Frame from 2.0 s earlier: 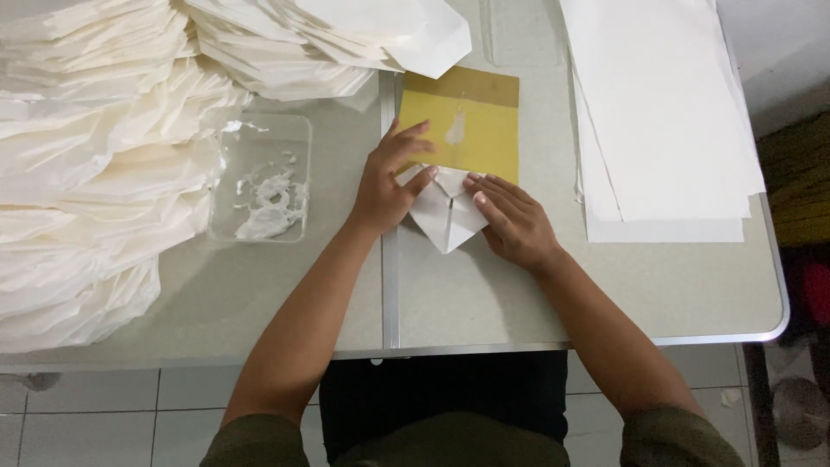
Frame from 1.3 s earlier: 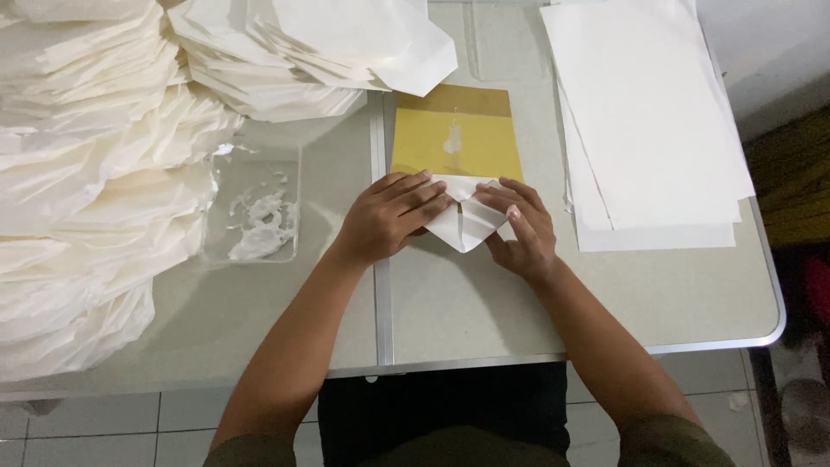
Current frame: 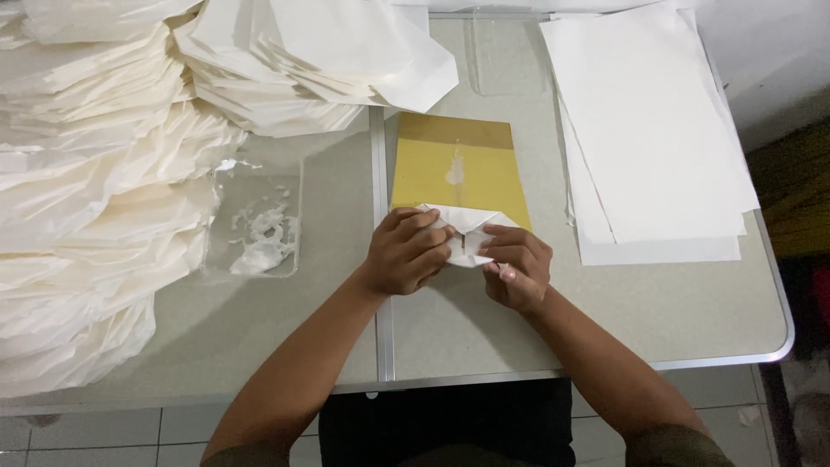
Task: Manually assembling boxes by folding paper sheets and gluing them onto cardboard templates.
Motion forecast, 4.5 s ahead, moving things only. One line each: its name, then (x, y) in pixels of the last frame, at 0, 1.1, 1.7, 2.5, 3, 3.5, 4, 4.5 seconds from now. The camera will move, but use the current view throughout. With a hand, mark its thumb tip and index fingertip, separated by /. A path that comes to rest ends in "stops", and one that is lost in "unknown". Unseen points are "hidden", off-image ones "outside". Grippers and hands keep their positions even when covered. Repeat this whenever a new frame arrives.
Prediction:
yellow cardboard template: (458, 169) (443, 160) stops
left hand: (459, 264)/(448, 252) (437, 269)/(438, 255) (438, 254)/(434, 253) (442, 237)/(438, 238) (445, 232)/(437, 234) (444, 231)/(438, 233) (441, 230)/(436, 219) (440, 229)/(437, 217)
right hand: (487, 267)/(496, 276) (468, 266)/(457, 215) (467, 251)/(469, 201) (465, 238)/(466, 198) (458, 233)/(461, 197) (462, 232)/(465, 191) (451, 231)/(467, 177) (453, 228)/(465, 179)

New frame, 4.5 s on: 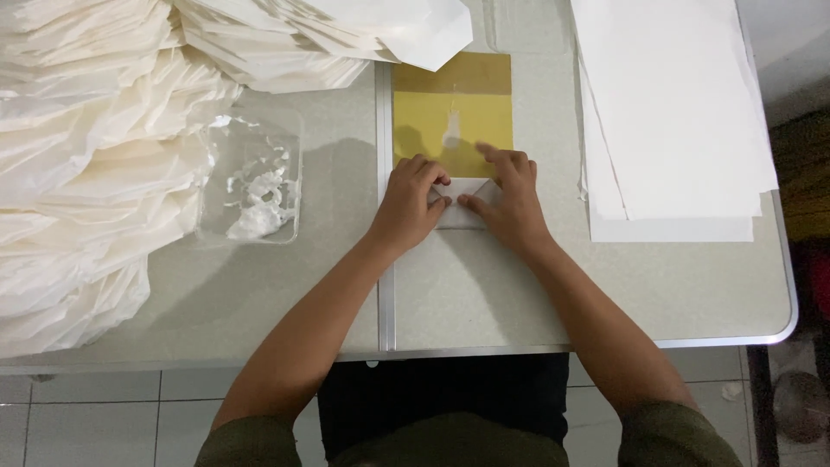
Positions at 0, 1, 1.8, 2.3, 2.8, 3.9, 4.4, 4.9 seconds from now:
left hand: (448, 200)/(446, 187) (443, 206)/(443, 206) (443, 205)/(443, 204) (444, 208)/(438, 195) (446, 203)/(440, 192) (451, 194)/(453, 179) (445, 205)/(447, 175) (431, 218)/(434, 178)
right hand: (461, 199)/(478, 147) (463, 207)/(466, 200) (463, 204)/(469, 197) (457, 205)/(457, 197) (461, 200)/(480, 153) (467, 203)/(487, 136) (475, 209)/(483, 150) (476, 211)/(481, 149)

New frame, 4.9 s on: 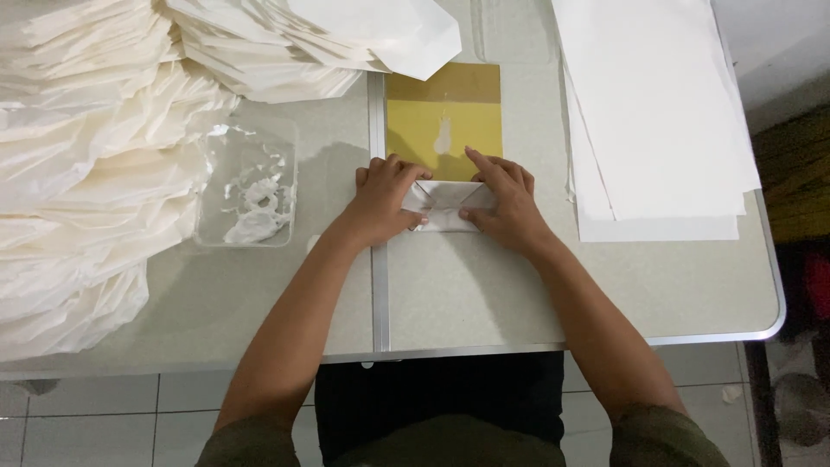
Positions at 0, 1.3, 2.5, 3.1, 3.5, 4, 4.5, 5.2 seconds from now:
yellow cardboard template: (444, 132) (444, 133) (445, 135) (446, 137) (450, 135) (454, 144) (480, 188) (530, 164)
white folded paper bag: (446, 206) (447, 205) (448, 215) (453, 220) (448, 221) (458, 228) (442, 261) (424, 182)
left hand: (423, 220)/(426, 181) (445, 232)/(419, 185) (424, 218)/(418, 204) (430, 220)/(418, 218) (434, 192)/(422, 209) (442, 192)/(433, 154) (445, 221)/(460, 177) (431, 194)/(415, 182)
right hand: (467, 213)/(470, 153) (451, 228)/(461, 157) (469, 217)/(464, 169) (469, 207)/(461, 178) (450, 186)/(451, 155) (485, 173)/(489, 130) (515, 145)/(535, 99) (640, 132)/(682, 115)

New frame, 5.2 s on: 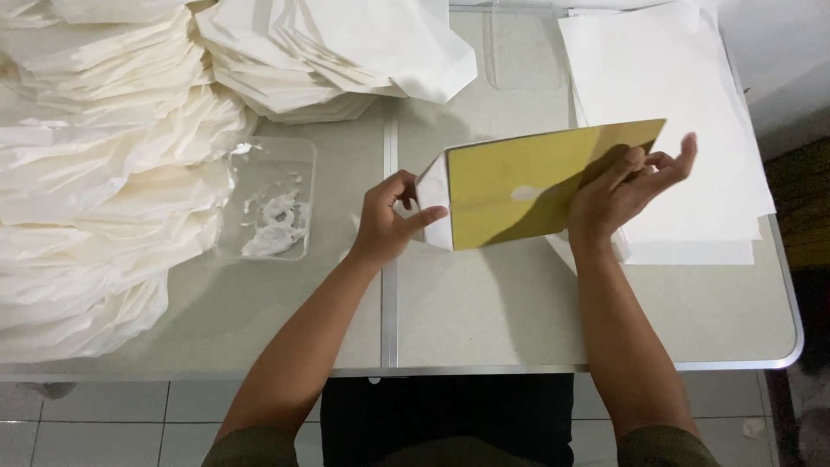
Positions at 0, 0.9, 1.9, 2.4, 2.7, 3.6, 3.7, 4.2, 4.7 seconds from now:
yellow cardboard template: (538, 185) (540, 178) (569, 191) (626, 183) (621, 179) (539, 201) (527, 258) (440, 290) (440, 290)
white folded paper bag: (434, 201) (429, 186) (455, 205) (478, 188) (472, 180) (390, 117) (458, 176) (471, 326) (490, 299)
left hand: (441, 212)/(425, 201) (429, 193)/(410, 209) (452, 215)/(436, 226) (431, 204)/(410, 223) (419, 192)/(401, 209) (311, 174)/(311, 182) (368, 171)/(360, 161) (460, 233)/(460, 225) (450, 234)/(443, 233)
right hand: (647, 156)/(688, 140) (649, 150)/(687, 134) (700, 164)/(753, 139) (760, 174)/(815, 158) (755, 171)/(798, 151) (610, 150)/(659, 126) (575, 163)/(623, 123) (579, 171)/(606, 126) (550, 174)/(567, 129)

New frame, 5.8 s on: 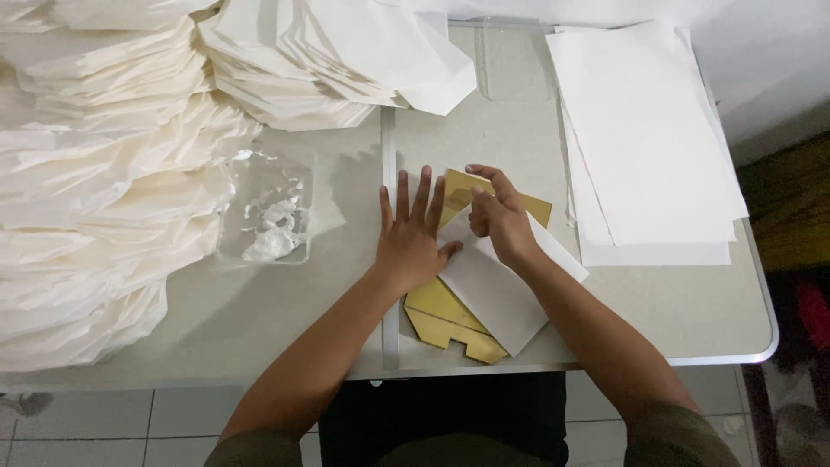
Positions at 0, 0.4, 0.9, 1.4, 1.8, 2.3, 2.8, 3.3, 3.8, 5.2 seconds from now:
stack of folded white paper bags: (348, 58) (348, 58) (348, 58) (348, 58) (348, 58) (348, 58) (360, 51) (343, 53) (339, 53) (306, 45)
left hand: (460, 238)/(444, 182) (445, 236)/(410, 170) (441, 234)/(404, 170) (404, 214)/(394, 173) (415, 197)/(392, 164) (453, 132)/(477, 84) (417, 95)/(416, 102) (326, 36)/(344, 32) (301, 61)/(329, 47) (375, 55)/(359, 59)
right hand: (478, 189)/(467, 168) (446, 172)/(438, 158) (449, 166)/(437, 159) (455, 167)/(438, 162) (433, 184)/(416, 178) (480, 182)/(470, 168) (509, 177)/(503, 161) (496, 175)/(487, 159) (485, 175)/(479, 160) (477, 178)/(472, 164)

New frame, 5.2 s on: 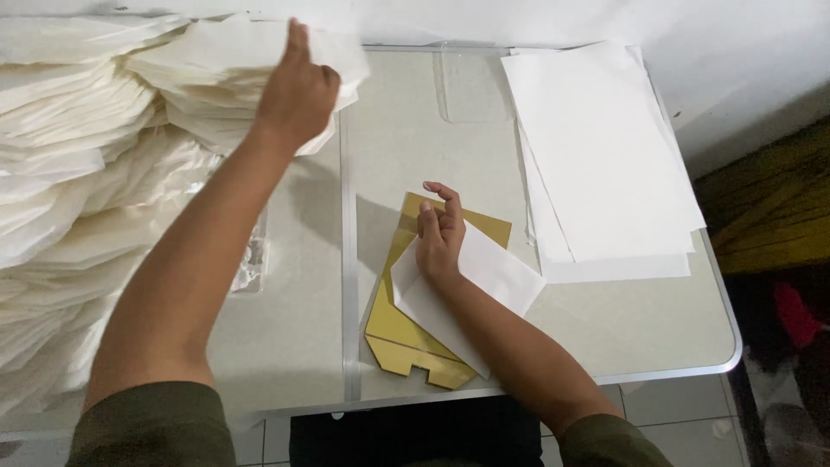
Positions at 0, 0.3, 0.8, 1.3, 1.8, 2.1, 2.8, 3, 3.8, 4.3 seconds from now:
white folded paper bag: (466, 293) (467, 293) (467, 294) (468, 296) (468, 299) (464, 297) (458, 296) (458, 295) (434, 287) (346, 162)
stack of folded white paper bags: (253, 78) (237, 80) (245, 78) (236, 81) (228, 88) stops
left hand: (324, 84)/(310, 89) (273, 90)/(260, 94) (346, 116)/(354, 96) (349, 129)/(344, 88) (434, 292)/(414, 236) (435, 291)/(413, 238) (426, 279)/(409, 232) (423, 273)/(412, 229) (399, 237)/(403, 240) (268, 166)/(274, 159)
right hand: (429, 203)/(424, 189) (427, 203)/(423, 188) (429, 204)/(426, 189) (438, 200)/(434, 185) (436, 189)/(434, 174) (444, 183)/(437, 167) (460, 180)/(448, 159) (458, 183)/(451, 158) (468, 192)/(478, 161) (507, 174)/(526, 152)

